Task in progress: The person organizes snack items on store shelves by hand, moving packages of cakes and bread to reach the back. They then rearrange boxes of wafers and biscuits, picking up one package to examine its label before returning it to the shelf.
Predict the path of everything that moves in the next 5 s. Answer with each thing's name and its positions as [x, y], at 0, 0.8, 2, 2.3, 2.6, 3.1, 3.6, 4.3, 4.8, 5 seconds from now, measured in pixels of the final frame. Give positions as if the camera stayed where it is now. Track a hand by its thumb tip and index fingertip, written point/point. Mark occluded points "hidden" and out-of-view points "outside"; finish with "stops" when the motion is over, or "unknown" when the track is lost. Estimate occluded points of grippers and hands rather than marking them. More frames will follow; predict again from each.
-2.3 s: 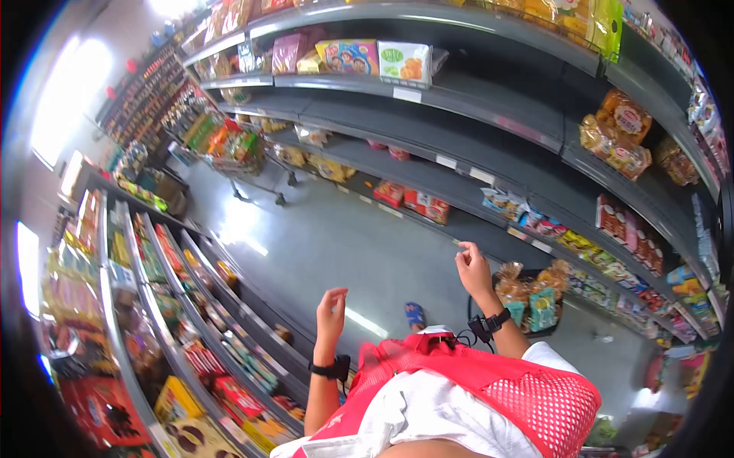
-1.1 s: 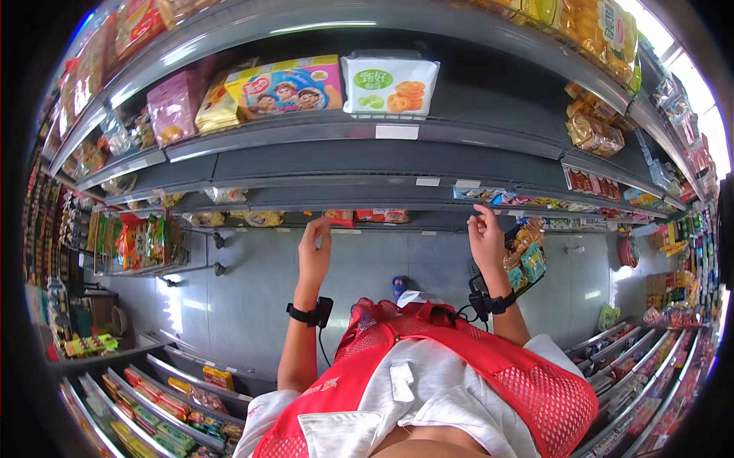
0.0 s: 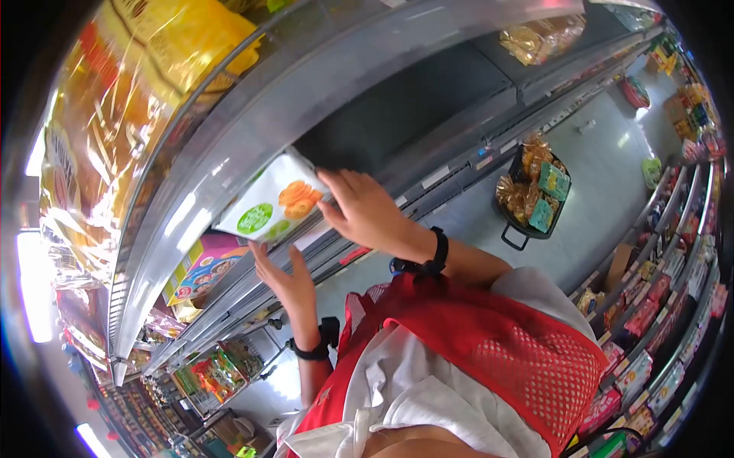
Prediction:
white and green biscuit packs: [273, 202] [292, 189] [297, 188] [310, 167] [361, 121] [459, 61] [472, 61] [481, 66] stops
left hand: [292, 251]/[249, 241] [279, 215]/[230, 204] [297, 223]/[275, 189] [309, 204]/[295, 175] [362, 150]/[348, 127] [455, 85]/[440, 66] [472, 89]/[435, 63] [326, 319]/[308, 308] [278, 386]/[268, 379] [266, 376]/[256, 369]
right hand: [324, 206]/[323, 172] [321, 187]/[333, 141] [304, 189]/[303, 158] [327, 179]/[326, 146] [392, 113]/[389, 80] [499, 61]/[496, 41] [511, 57]/[518, 31] [420, 211]/[415, 194] [287, 345]/[274, 339] [276, 325]/[266, 311]

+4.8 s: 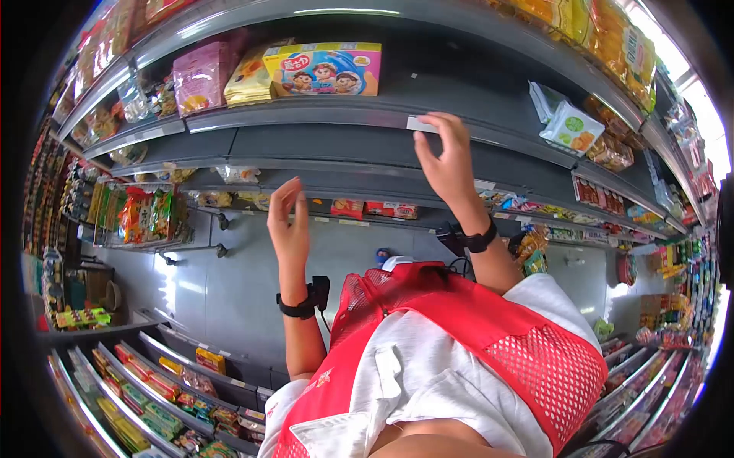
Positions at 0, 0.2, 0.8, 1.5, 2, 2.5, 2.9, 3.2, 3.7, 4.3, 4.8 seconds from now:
colorful cartoon snack box: [325, 71] [325, 71] [325, 71] [344, 73] [456, 92] [480, 92] [464, 86] stops
stack of pale yellow snack packets: [251, 78] [251, 78] [251, 78] [251, 78] [251, 78] [251, 78] [251, 78] [251, 78] [304, 68] [341, 68] [348, 69]
left hand: [301, 195]/[298, 182] [291, 182]/[287, 168] [277, 91]/[263, 74] [296, 78]/[290, 61] [416, 93]/[407, 59] [401, 84]/[404, 51] [272, 79]/[268, 63] [245, 94]/[233, 78] [296, 92]/[292, 68] [329, 92]/[326, 62] [299, 92]/[296, 68]
right hand: [419, 136]/[423, 120] [402, 127]/[406, 113] [376, 88]/[394, 66] [368, 80]/[404, 64] [490, 97]/[514, 96] [511, 113]/[533, 112] [357, 76]/[357, 70] [278, 81]/[288, 68] [315, 83]/[329, 71] [346, 79]/[362, 69] [352, 77]/[367, 63]

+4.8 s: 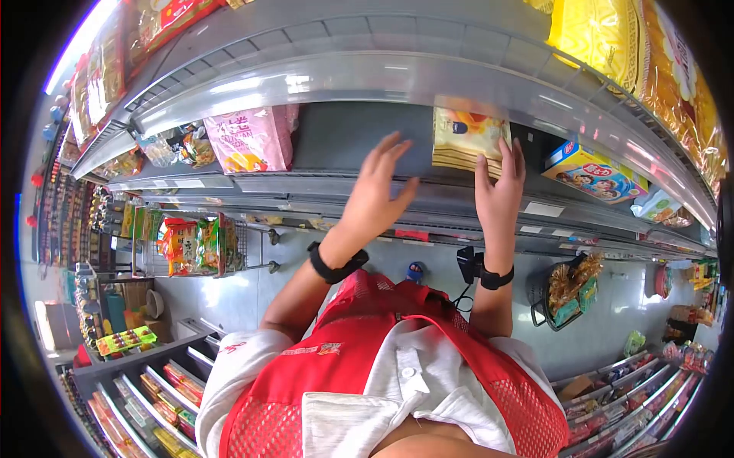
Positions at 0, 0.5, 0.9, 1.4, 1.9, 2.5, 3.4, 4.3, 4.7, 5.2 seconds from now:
stack of pale yellow snack packets: [470, 137] [445, 133] stops
pink Swiss roll bags: [249, 140] [250, 132] [242, 131] [249, 130] [282, 126] [285, 128] [295, 126] [333, 124] [297, 124] [301, 129]
left hand: [411, 180]/[405, 141] [230, 145]/[208, 132] [233, 150]/[203, 130] [230, 132]/[230, 121] [250, 108]/[234, 102] [241, 82]/[259, 79] [249, 75]/[272, 73] [289, 93]/[307, 91] [298, 172]/[292, 134] [242, 175]/[232, 155]
right hand: [482, 158]/[502, 139] [318, 139]/[331, 117] [254, 109]/[282, 85] [263, 99]/[280, 87] [305, 88]/[311, 85] [304, 85]/[307, 84] [328, 74]/[323, 79] [371, 111]/[408, 89] [317, 180]/[337, 149] [311, 203]/[318, 174]

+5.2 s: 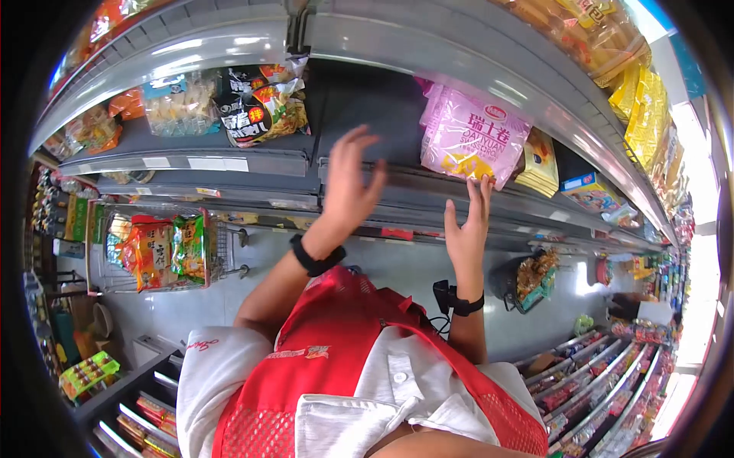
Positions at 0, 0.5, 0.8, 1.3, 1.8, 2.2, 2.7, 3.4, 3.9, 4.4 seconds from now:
black noodle packets: [263, 104] [263, 104] [256, 104] [264, 110] [347, 113] [379, 109] [379, 115] [374, 117] [355, 121] [385, 121]
left hand: [376, 163]/[373, 137] [242, 108]/[219, 99] [256, 112]/[238, 88] [261, 127]/[236, 83] [336, 140]/[309, 84] [374, 134]/[342, 98] [375, 146]/[335, 92] [352, 159]/[333, 101] [309, 160]/[302, 114] [271, 192]/[262, 160]
right hand: [452, 204]/[471, 180] [377, 185]/[385, 160] [300, 89]/[315, 67] [283, 54]/[295, 42] [368, 59]/[374, 46] [416, 72]/[416, 66] [378, 68]/[390, 54] [388, 66]/[396, 61] [372, 71]/[396, 58] [418, 83]/[414, 74]

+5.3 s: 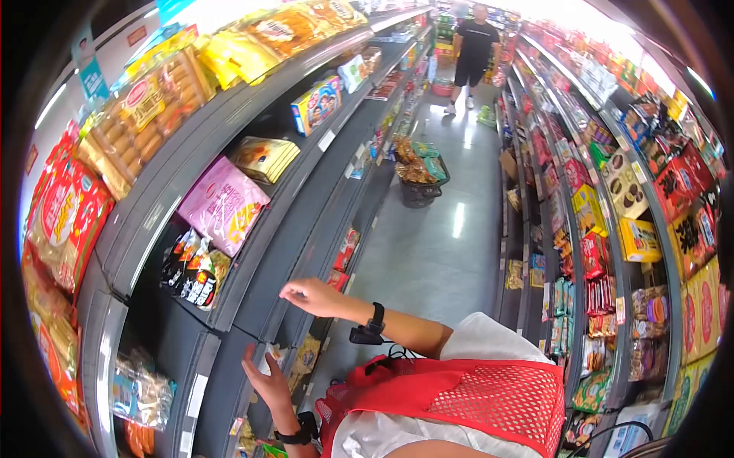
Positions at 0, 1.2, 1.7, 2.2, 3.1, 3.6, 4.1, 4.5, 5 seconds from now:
clear sandwich biscuit pack with blue label: [142, 392] [142, 392] [142, 398] [146, 379] [148, 395] [149, 389] [158, 363] [158, 364] [147, 390]
left hand: [266, 357]/[251, 348] [171, 435]/[157, 435] [150, 417]/[135, 419] [158, 414]/[142, 416] [136, 401]/[138, 397] [139, 396]/[140, 390] [144, 370]/[139, 362] [145, 375]/[141, 368] [142, 401]/[136, 396]
right hand: [286, 296]/[283, 294] [210, 384]/[210, 382] [157, 394]/[143, 363] [163, 380]/[150, 357] [138, 384]/[140, 373] [141, 376]/[140, 371] [150, 348]/[149, 340] [153, 351]/[152, 338] [144, 381]/[134, 357]

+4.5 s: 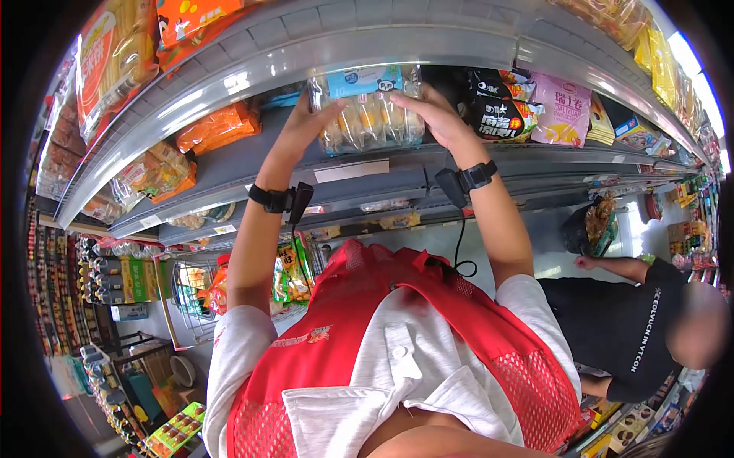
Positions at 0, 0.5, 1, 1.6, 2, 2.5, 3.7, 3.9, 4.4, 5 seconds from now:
clear sandwich biscuit pack with blue label: [367, 109] [319, 112] [296, 116] stops
left hand: [343, 101]/[331, 88] [294, 114]/[287, 102] [268, 122]/[259, 114] [270, 148]/[250, 132] [266, 156]/[248, 139] [261, 186]/[254, 175] [337, 350]/[331, 345] [341, 353]/[335, 348] [284, 353]/[279, 351] [254, 346]/[251, 341]
right hand: [394, 99]/[392, 86] [342, 105]/[348, 74] [317, 123]/[329, 85] [335, 139]/[347, 106] [340, 143]/[356, 117] [345, 188]/[346, 173] unknown

